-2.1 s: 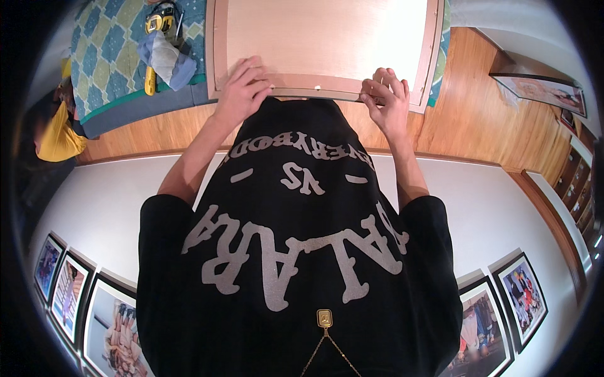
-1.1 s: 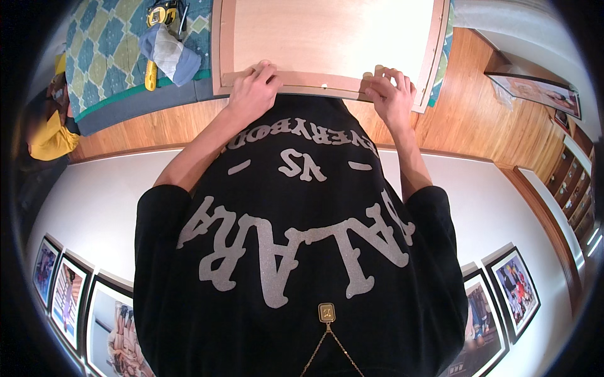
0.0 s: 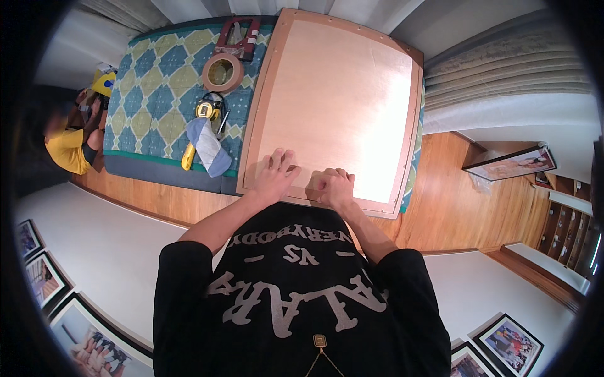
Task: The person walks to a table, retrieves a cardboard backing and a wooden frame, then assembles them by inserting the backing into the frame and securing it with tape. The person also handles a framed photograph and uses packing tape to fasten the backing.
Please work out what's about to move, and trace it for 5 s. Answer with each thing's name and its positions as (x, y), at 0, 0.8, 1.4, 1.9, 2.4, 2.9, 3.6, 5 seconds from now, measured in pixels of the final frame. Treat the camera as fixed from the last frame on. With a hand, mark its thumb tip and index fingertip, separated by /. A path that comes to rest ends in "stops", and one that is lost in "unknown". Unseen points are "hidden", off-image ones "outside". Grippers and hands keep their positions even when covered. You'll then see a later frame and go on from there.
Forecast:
left hand: (285, 191)/(296, 168) (283, 36)/(283, 28) (284, 18)/(283, 16) (289, 22)/(288, 20) (325, 27)/(327, 22) (324, 27)/(325, 24) (323, 23)/(322, 19) (318, 28)/(317, 25)
right hand: (321, 199)/(323, 188) (401, 53)/(404, 49) (403, 55)/(406, 52) (403, 54)/(406, 52) (380, 42)/(380, 37) (381, 44)/(380, 42) (369, 34)/(370, 31) (364, 40)/(362, 36)

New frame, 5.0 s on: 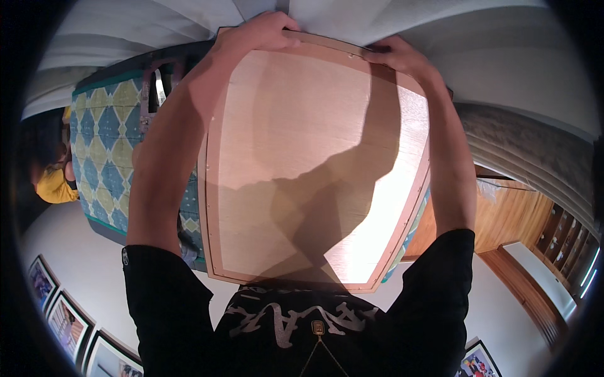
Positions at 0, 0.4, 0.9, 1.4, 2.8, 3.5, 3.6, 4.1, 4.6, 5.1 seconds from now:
large wooden picture frame with backing board: (310, 156) (310, 150) (313, 150) (315, 153) (314, 168) stops
blue and gray cloth: (187, 249) (187, 249) (187, 249) (187, 249) (187, 249) (161, 255) (165, 263) (136, 240) (154, 237) (154, 237)
roll of brown packing tape: (161, 156) (161, 156) (161, 156) (161, 156) (161, 156) (161, 156) (161, 156) (161, 156) (172, 141) (216, 291)
left hand: (290, 41)/(291, 31) (236, 33)/(244, 22) (235, 32)/(240, 19) (208, 56)/(211, 30) (191, 86)/(177, 60) (162, 266)/(160, 264) (157, 273)/(156, 271) (133, 257)/(133, 235) (139, 215)/(131, 199) (181, 262)/(191, 262)
right hand: (366, 62)/(364, 48) (391, 67)/(388, 52) (393, 66)/(390, 51) (432, 86)/(436, 74) (440, 104)/(451, 86) (182, 258)/(179, 239) (165, 264)/(163, 242) (144, 256)/(146, 230) (181, 144)/(192, 123) (221, 299)/(231, 305)

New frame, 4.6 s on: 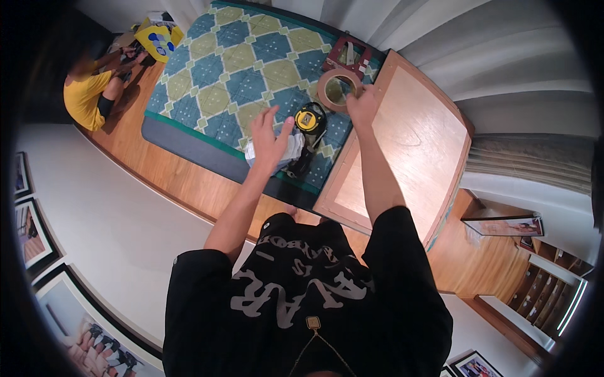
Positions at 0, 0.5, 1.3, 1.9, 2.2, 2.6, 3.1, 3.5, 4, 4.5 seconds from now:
roll of brown packing tape: (339, 90) (360, 201) (421, 266) (443, 244) (445, 238) (443, 237) (440, 242) (444, 249) (448, 245) (455, 200)
left hand: (292, 120)/(280, 108) (341, 165)/(348, 169) (420, 246)/(418, 247) (461, 217)/(460, 204) (453, 220)/(450, 208) (449, 215)/(443, 213) (445, 220)/(435, 219) (448, 225)/(434, 227) (461, 227)/(451, 221) (469, 152)/(460, 147)
right hand: (350, 95)/(364, 87) (367, 207)/(388, 203) (424, 291)/(427, 274) (444, 262)/(444, 251) (444, 253)/(442, 247) (448, 249)/(443, 244) (448, 255)/(442, 250) (451, 260)/(445, 255) (443, 255)/(438, 253) (463, 202)/(458, 194)

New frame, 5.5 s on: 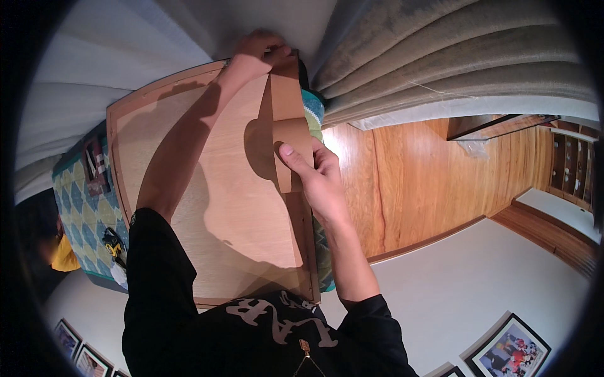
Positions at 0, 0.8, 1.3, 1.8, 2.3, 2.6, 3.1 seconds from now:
roll of brown packing tape: (293, 156) (292, 151) (288, 152) (287, 152) (283, 155) (293, 228) (313, 309)
left hand: (286, 53)/(283, 49) (287, 52)/(284, 50) (288, 54)/(283, 49) (273, 51)/(274, 47) (313, 42)/(300, 39) (305, 41)/(292, 40) (305, 32)/(299, 25)
right hand: (284, 145)/(283, 140) (283, 141)/(284, 136) (280, 144)/(281, 140) (278, 142)/(279, 145) (272, 179)/(284, 180) (285, 255)/(296, 247) (293, 330)/(305, 318)

